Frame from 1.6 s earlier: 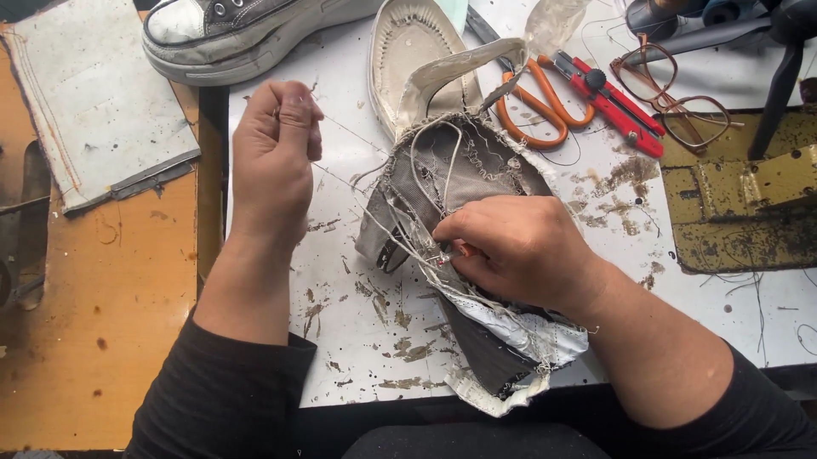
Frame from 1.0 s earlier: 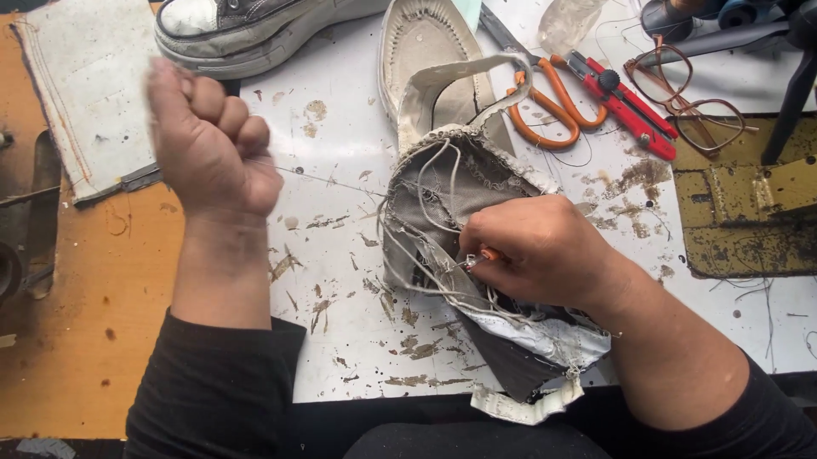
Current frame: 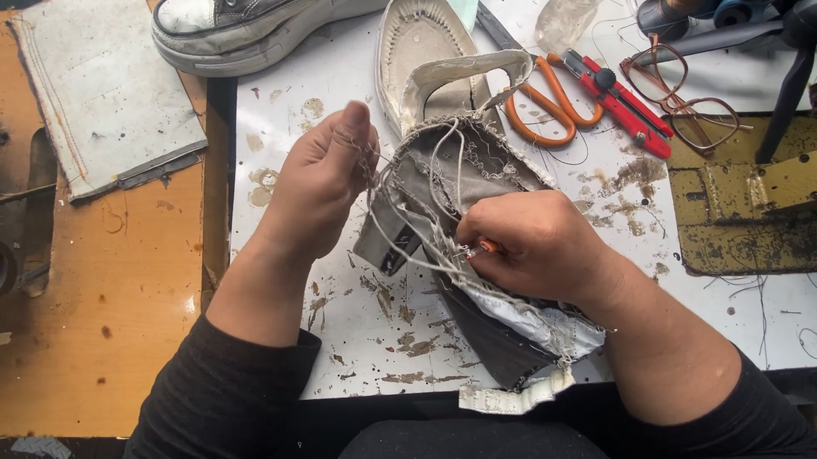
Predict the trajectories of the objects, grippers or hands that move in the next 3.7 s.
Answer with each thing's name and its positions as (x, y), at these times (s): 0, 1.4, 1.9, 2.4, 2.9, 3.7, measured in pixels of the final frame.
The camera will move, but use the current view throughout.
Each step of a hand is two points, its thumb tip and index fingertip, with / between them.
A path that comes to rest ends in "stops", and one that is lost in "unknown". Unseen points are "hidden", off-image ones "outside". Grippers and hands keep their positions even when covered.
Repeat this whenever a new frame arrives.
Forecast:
torn canvas shoe upper: (466, 249) (478, 253) (479, 252) (496, 256) (475, 249) (491, 252)
orange-handled seam ripper: (486, 246) (502, 253) (507, 236) (506, 233) (500, 234) (536, 203)
left hand: (352, 109)/(364, 170) (190, 68)/(210, 112) (363, 151)/(386, 107) (503, 268)/(491, 196) (365, 125)/(353, 101) (437, 230)/(429, 215)
right hand: (469, 238)/(466, 252) (492, 252)/(487, 261) (488, 242)/(479, 249) (478, 241)/(478, 240) (484, 240)/(476, 246) (497, 202)/(491, 214)

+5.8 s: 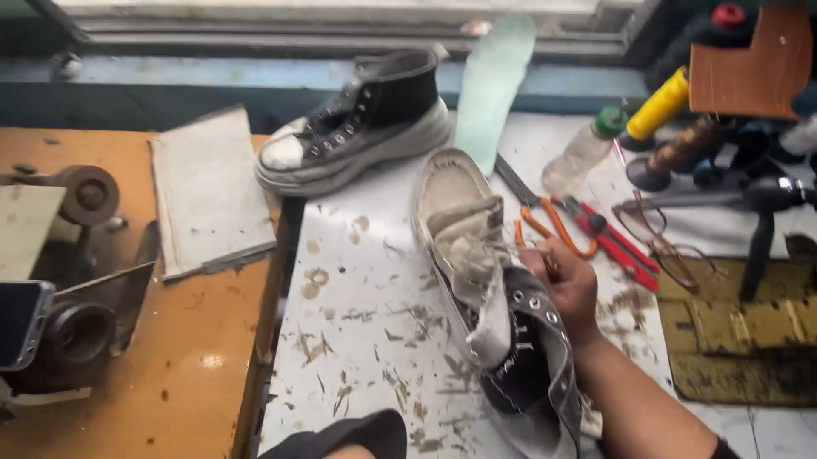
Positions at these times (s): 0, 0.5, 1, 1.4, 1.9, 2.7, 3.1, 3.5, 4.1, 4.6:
torn canvas shoe upper: (511, 331) (502, 337) (506, 342) (493, 317) (501, 314) (503, 322) (497, 337) (502, 327) (505, 315) (510, 309)
orange-handled seam ripper: (549, 261) (544, 276) (537, 308) (529, 344) (589, 314) (546, 383) hidden hidden hidden hidden
right hand: (525, 251)/(534, 277) (521, 261)/(529, 283) (571, 323)/(570, 310) (491, 332)/(495, 325) (544, 311)/(539, 312) (492, 416)/(503, 344) (531, 350)/(524, 325) (497, 414)/(482, 379) (500, 377)/(496, 352) (503, 383)/(497, 370)

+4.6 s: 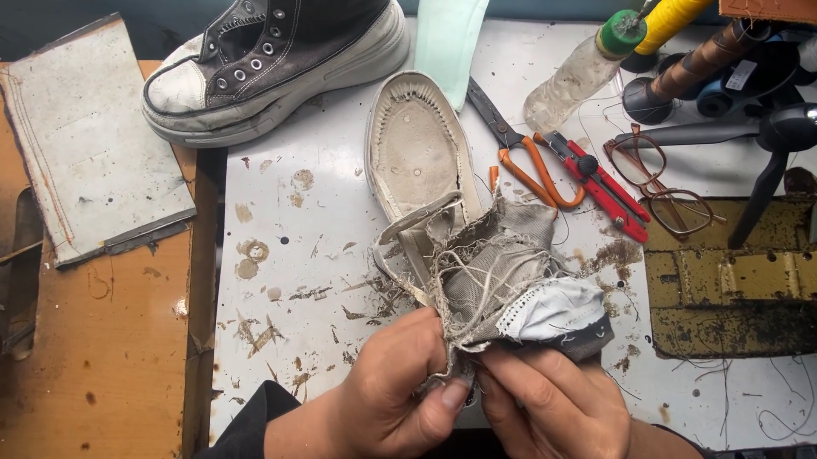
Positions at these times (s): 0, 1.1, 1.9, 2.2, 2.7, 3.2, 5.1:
torn canvas shoe upper: (498, 287) (500, 293) (490, 303) (496, 303) (505, 298) (515, 306) (508, 291)
orange-handled seam ripper: hidden (531, 367) (497, 358) (490, 361) (487, 374) hidden (489, 386)
left hand: (457, 386)/(436, 384) (473, 386)/(435, 386) (424, 363)/(399, 358) (429, 372)/(408, 363) (464, 401)/(418, 394) (480, 429)/(468, 423) (479, 422)/(444, 416)
right hand: (488, 369)/(481, 355) (494, 359)/(499, 342) (504, 377)/(517, 360) (498, 383)/(505, 367) (494, 395)/(500, 373) (576, 365)/(578, 353) (537, 385)/(554, 366)

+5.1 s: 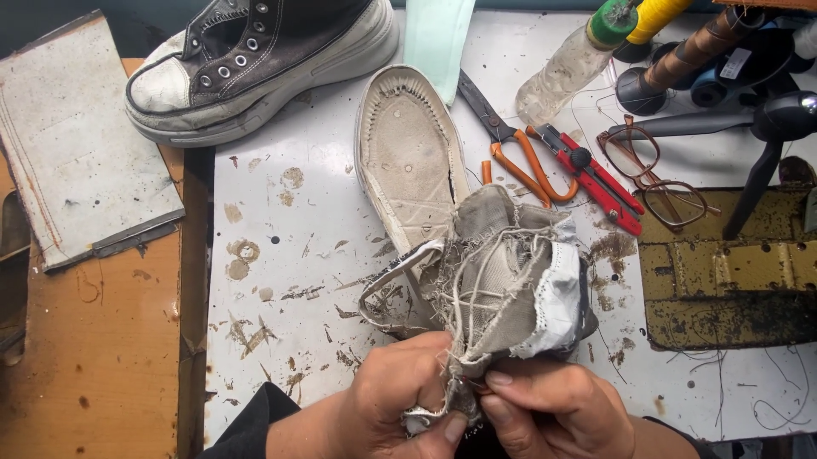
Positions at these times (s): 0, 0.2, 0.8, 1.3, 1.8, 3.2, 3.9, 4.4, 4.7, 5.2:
torn canvas shoe upper: (500, 291) (510, 293) (527, 286) (500, 329) (470, 365) (490, 344) (485, 335) (493, 327) (521, 334) (510, 332)
orange-handled seam ripper: (483, 386) (623, 374) (573, 358) (535, 347) (568, 391) (473, 420) (477, 414) (482, 411) (651, 405) (544, 394)
left hand: (470, 426)/(437, 420) (478, 418)/(457, 408) (470, 350)/(462, 337) (463, 379)/(438, 381) (415, 378)/(414, 377) (410, 453)/(408, 432) (446, 450)/(416, 436) (463, 443)/(459, 423) outside/(512, 455) (469, 435)/(455, 419)
right hand: (531, 384)/(548, 365) (615, 395)/(653, 368) (496, 339)/(514, 336) (495, 355)/(503, 344) (569, 401)/(552, 363) (486, 439)/(490, 411) (487, 438)/(492, 410) (492, 431)/(501, 405) (629, 421)/(670, 404) (499, 414)/(513, 386)

